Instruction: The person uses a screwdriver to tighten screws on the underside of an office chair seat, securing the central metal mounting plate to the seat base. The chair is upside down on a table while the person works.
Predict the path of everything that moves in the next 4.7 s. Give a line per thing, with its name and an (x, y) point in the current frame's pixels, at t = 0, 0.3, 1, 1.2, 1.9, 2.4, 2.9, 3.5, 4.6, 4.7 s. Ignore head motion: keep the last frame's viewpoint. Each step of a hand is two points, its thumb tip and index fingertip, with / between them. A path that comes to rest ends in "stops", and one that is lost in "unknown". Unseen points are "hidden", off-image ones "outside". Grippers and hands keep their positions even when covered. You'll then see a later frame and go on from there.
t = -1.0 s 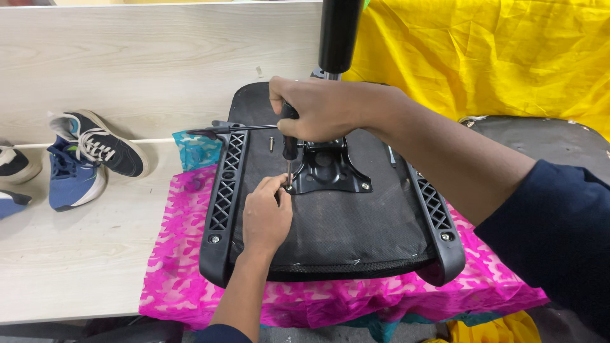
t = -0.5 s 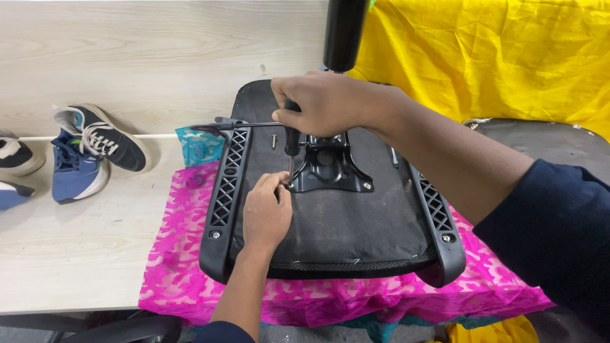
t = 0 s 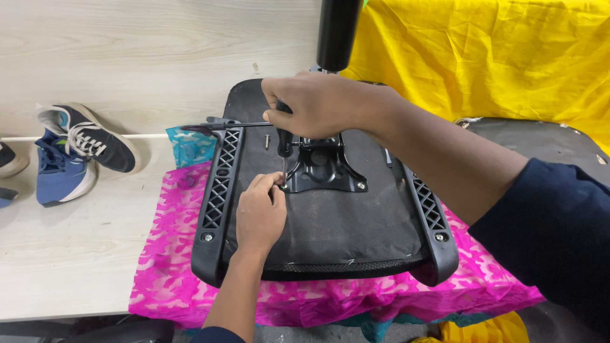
right hand: (270, 120)/(282, 108) (270, 121)/(284, 109) (273, 119)/(284, 107) (285, 125)/(288, 106) (278, 123)/(290, 110) (280, 123)/(283, 108) (272, 113)/(285, 106) (291, 123)/(287, 106) (276, 118)/(291, 108) (282, 124)/(286, 105)

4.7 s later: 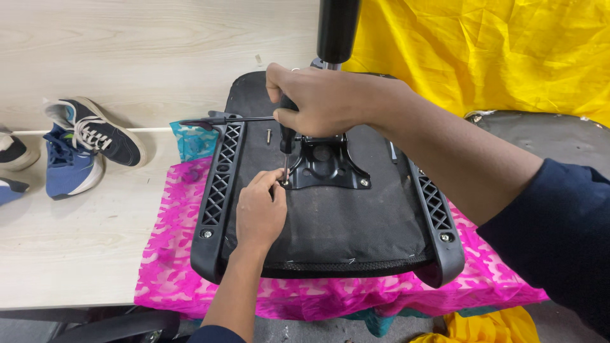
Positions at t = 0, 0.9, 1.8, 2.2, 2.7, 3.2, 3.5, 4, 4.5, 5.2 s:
right hand: (281, 117)/(285, 97) (300, 123)/(299, 106) (288, 124)/(281, 106) (283, 135)/(280, 111) (281, 137)/(283, 117) (284, 140)/(282, 123) (272, 139)/(286, 122) (291, 134)/(288, 113) (306, 142)/(291, 132) (298, 143)/(291, 139)

